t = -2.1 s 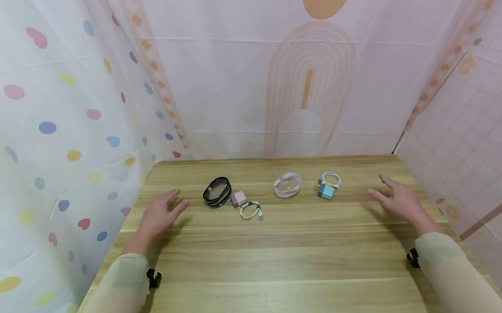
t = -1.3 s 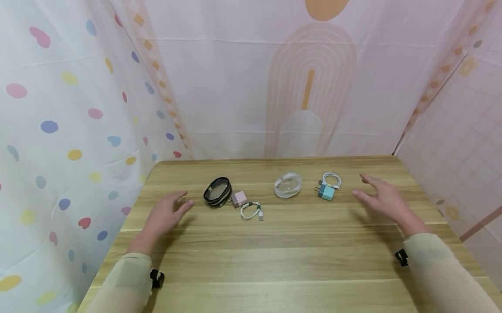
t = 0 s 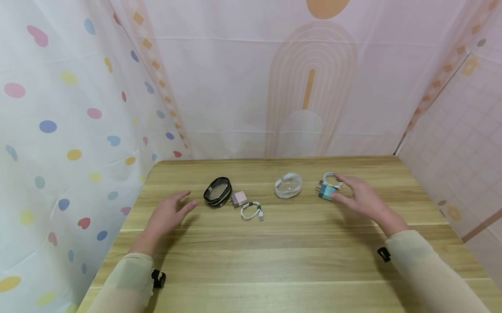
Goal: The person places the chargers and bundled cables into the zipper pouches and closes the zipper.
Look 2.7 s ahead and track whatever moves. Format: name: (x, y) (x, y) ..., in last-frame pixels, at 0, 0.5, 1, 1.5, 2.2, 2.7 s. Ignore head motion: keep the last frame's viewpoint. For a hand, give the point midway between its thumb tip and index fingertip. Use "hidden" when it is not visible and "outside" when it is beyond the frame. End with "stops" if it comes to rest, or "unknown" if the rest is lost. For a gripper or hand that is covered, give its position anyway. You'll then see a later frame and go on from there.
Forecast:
right hand: (320, 183) (304, 187) (288, 191) (276, 196) (264, 203) (258, 207)

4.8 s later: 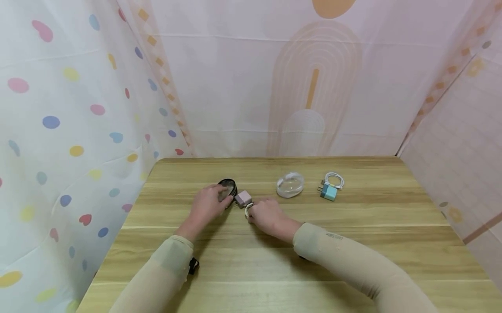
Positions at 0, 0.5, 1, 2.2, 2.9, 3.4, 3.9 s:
coiled white cable with black tie: (249, 210) (256, 211) (259, 211) (259, 207) (260, 196) (258, 189) (252, 182)
right hand: (239, 219) (247, 221) (250, 221) (252, 209) (252, 199) (251, 192) (245, 186)

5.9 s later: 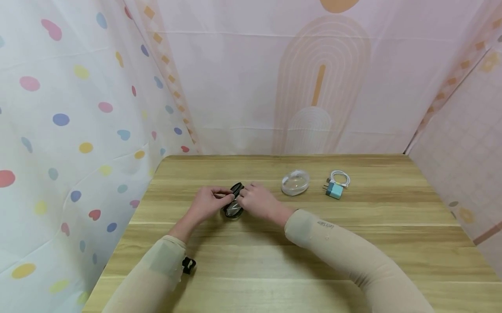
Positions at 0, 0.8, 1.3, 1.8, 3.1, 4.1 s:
right hand: (231, 200) (219, 211) (222, 213) (220, 214) (256, 200) (240, 198)

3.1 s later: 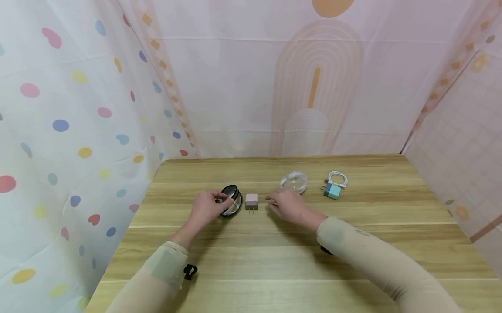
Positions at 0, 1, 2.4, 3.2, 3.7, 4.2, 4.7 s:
right hand: (254, 202) (238, 199) (240, 204) (239, 204) (240, 206) (241, 206) (244, 206)

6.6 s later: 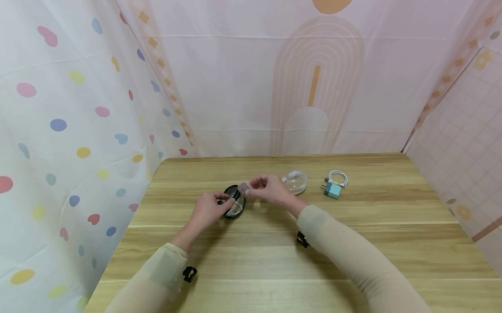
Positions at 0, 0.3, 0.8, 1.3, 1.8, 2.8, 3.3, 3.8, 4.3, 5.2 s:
pink charger: (244, 189) (241, 192) (240, 195) (239, 198) (239, 201) (240, 202) (237, 200) (237, 200) (239, 200) (241, 201)
left hand: (222, 198) (221, 198) (219, 197) (218, 196) (220, 197) (224, 199) (226, 201) (227, 201) (227, 201) (231, 205)
right hand: (237, 188) (234, 192) (233, 196) (232, 199) (229, 203) (226, 195) (225, 201) (225, 199) (231, 195) (235, 194)

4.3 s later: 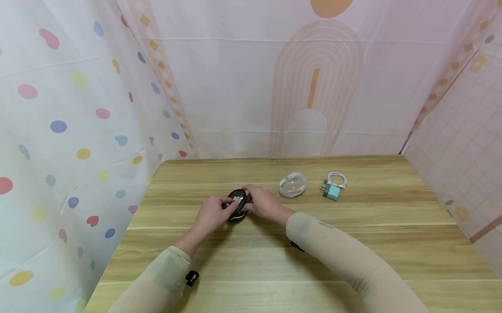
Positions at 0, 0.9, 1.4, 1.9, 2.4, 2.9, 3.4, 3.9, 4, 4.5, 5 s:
right hand: (230, 196) (234, 196) (236, 198) (236, 199) (237, 199) (235, 198) (235, 198) (235, 198) (235, 198) (236, 198) (241, 196)

